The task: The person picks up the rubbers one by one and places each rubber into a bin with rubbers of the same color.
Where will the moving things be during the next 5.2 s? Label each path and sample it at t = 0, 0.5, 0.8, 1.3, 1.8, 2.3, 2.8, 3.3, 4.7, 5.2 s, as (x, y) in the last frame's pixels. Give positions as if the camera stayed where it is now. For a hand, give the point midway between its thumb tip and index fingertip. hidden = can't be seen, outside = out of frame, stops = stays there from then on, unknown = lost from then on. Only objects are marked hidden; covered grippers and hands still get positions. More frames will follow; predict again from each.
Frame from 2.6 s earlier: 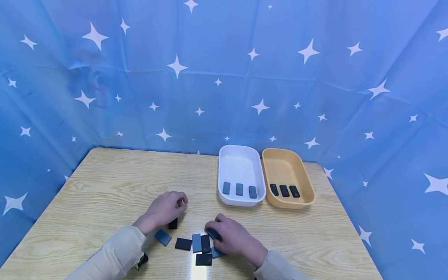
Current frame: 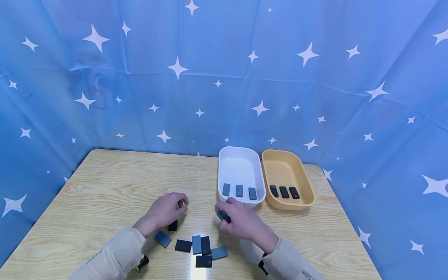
blue-gray rectangular rubber: (224, 216) (229, 204) (231, 194) (232, 182) (231, 176) (230, 173) (227, 171) stops
right hand: (224, 218) (229, 205) (232, 196) (233, 183) (234, 177) (232, 174) (230, 171) (229, 172) (233, 168) (237, 175)

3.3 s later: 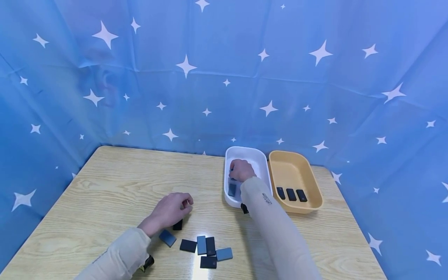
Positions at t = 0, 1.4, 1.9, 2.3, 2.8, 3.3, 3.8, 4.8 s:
right hand: (236, 172) (240, 168) (243, 176) (240, 184) (226, 207) (219, 230) (214, 239) (213, 245)

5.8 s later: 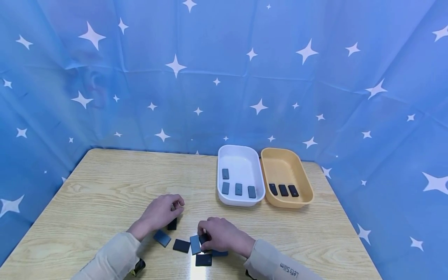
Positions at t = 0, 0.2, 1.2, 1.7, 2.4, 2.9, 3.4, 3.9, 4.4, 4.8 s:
black rectangular rubber: (204, 241) (204, 236) (207, 224) (216, 216) (233, 201) (248, 192) (259, 184) (269, 174) (275, 170) (273, 170)
right hand: (206, 243) (207, 240) (209, 227) (218, 219) (235, 203) (250, 194) (261, 185) (272, 174) (279, 171) (277, 172)

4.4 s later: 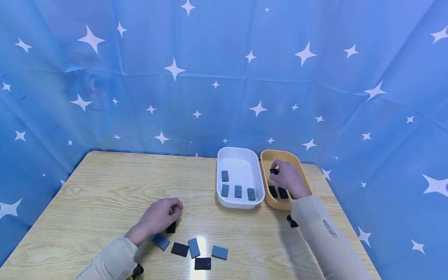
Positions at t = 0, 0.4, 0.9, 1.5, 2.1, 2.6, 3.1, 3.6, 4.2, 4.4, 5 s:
left hand: (187, 211) (185, 212) (185, 212) (183, 211) (183, 211) (183, 210) (179, 205) (172, 205) (169, 209) (170, 211) (172, 219)
right hand: (278, 172) (277, 174) (274, 175) (272, 177) (273, 173) (274, 171) (265, 179) (249, 190) (232, 210) (229, 216) (222, 238)

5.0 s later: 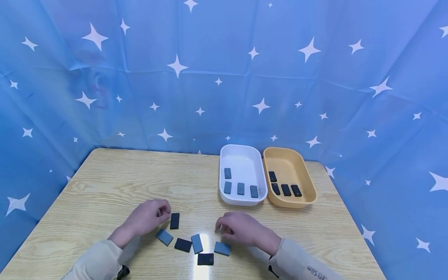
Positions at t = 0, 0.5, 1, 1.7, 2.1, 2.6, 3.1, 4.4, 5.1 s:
blue-gray rectangular rubber: (223, 248) (223, 248) (222, 247) (223, 242) (226, 234) (230, 222) (239, 200) (243, 174) (240, 175)
left hand: (175, 215) (179, 218) (181, 218) (185, 218) (187, 219) (193, 221) stops
right hand: (225, 234) (223, 246) (221, 252) (222, 246) (225, 237) (231, 224) (240, 202) (245, 174) (243, 175)

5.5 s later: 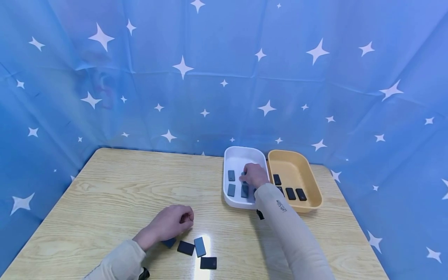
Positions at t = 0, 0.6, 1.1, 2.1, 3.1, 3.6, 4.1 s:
left hand: (197, 222) (192, 216) (189, 216) (191, 220) (194, 221) stops
right hand: (247, 176) (247, 171) (230, 191) (213, 257) (212, 266) (214, 265) (214, 258)

